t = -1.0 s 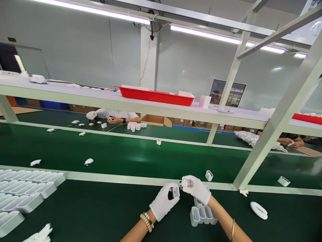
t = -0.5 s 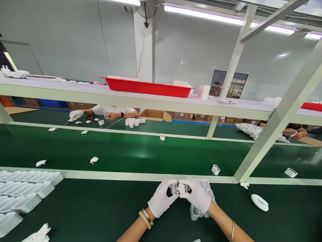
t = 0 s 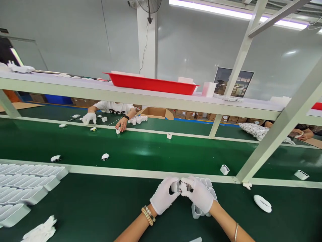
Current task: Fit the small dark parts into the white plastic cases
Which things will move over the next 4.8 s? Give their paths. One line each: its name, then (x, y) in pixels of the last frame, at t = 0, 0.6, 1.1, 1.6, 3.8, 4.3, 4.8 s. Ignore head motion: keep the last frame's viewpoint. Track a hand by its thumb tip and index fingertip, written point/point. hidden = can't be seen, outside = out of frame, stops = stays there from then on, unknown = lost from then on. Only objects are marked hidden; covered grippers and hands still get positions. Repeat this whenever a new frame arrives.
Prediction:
white plastic case: (176, 187) (176, 189) (182, 192) (194, 203) (203, 174) stops
white plastic case: (196, 212) (196, 212) (196, 212) (196, 212) (181, 202) (178, 199) (177, 195)
small dark part with white cap: (183, 187) (182, 188) (182, 192) (183, 197) hidden hidden hidden
small dark part with white cap: (105, 157) (105, 157) (105, 157) (105, 157) (105, 157) (156, 177) (186, 189)
left hand: (178, 191)/(179, 182) (176, 192)/(178, 183) (177, 196)/(177, 184) (181, 202)/(181, 188) (180, 201)/(180, 196) (183, 199)/(182, 192) (179, 200)/(179, 187)

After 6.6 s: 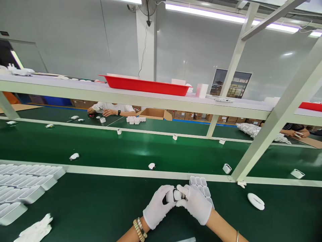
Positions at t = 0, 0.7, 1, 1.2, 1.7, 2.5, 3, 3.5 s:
white plastic case: (171, 196) (176, 207) (177, 209) (176, 209) (182, 183) (210, 171) stops
white plastic case: (193, 180) (193, 180) (193, 180) (193, 180) (192, 181) (192, 182) (175, 194) (174, 191)
small dark part with white cap: (177, 195) (176, 206) (176, 207) (175, 206) (173, 181) hidden hidden hidden
small dark part with white cap: (152, 166) (152, 166) (152, 166) (152, 166) (152, 166) (152, 166) (170, 167) (188, 169)
left hand: (172, 202)/(174, 189) (174, 213)/(177, 197) (176, 214)/(178, 199) (176, 214)/(177, 199) (177, 187)/(177, 176) (188, 188)/(189, 189) (177, 191)/(174, 198) (174, 196)/(175, 184)
right hand: (177, 203)/(175, 191) (171, 203)/(170, 187) (170, 203)/(168, 190) (169, 203)/(168, 191) (186, 179)/(186, 170) (201, 161)/(199, 160) unknown

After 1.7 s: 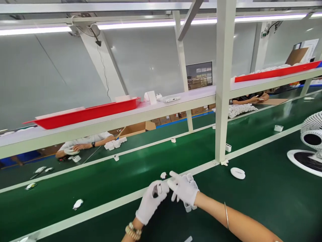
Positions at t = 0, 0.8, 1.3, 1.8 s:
white plastic case: (162, 189) (183, 165) stops
white plastic case: (179, 180) (179, 181) (161, 202) (161, 199)
small dark part with white cap: (164, 175) (164, 175) (172, 171) (180, 167)
left hand: (165, 193)/(163, 183) (178, 188)/(180, 189) (165, 198)/(165, 205) (165, 203)/(163, 191)
right hand: (167, 183)/(170, 173) (179, 159)/(180, 158) unknown

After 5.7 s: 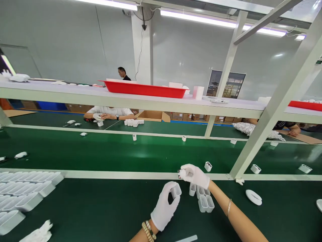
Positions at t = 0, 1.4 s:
small dark part with white cap: (182, 173) (185, 194)
right hand: (181, 179)/(180, 170) (188, 198)/(189, 199)

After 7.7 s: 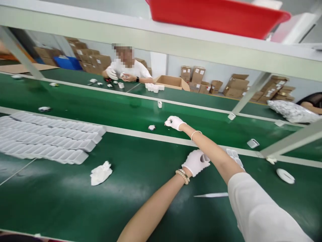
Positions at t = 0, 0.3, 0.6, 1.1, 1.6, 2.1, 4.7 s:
white plastic case: hidden (209, 157) (229, 158) (316, 176) outside outside outside
small dark part with white cap: (168, 123) (201, 127) (256, 153) (286, 177) (293, 179) (283, 181) hidden
right hand: (165, 120)/(165, 122) (196, 126)/(194, 126) (251, 155)/(235, 144) (266, 186)/(260, 166) (273, 185)/(265, 168) (268, 187)/(255, 170) unknown

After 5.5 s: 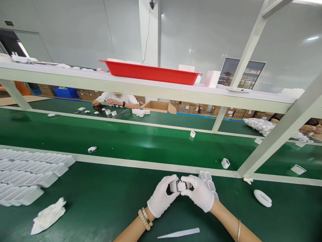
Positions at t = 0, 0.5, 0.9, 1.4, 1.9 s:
white plastic case: (175, 186) (174, 186) (174, 187) (177, 190) (179, 194)
small dark part with white cap: (182, 186) (182, 186) (182, 186) (181, 189) (182, 195)
left hand: (176, 190)/(176, 178) (177, 191)/(177, 179) (178, 192)/(178, 181) (178, 195)/(179, 183) (180, 199)/(182, 185)
right hand: (183, 193)/(179, 183) (183, 192)/(180, 184) (183, 190)/(181, 185) (178, 189)/(176, 178) (177, 188)/(174, 195)

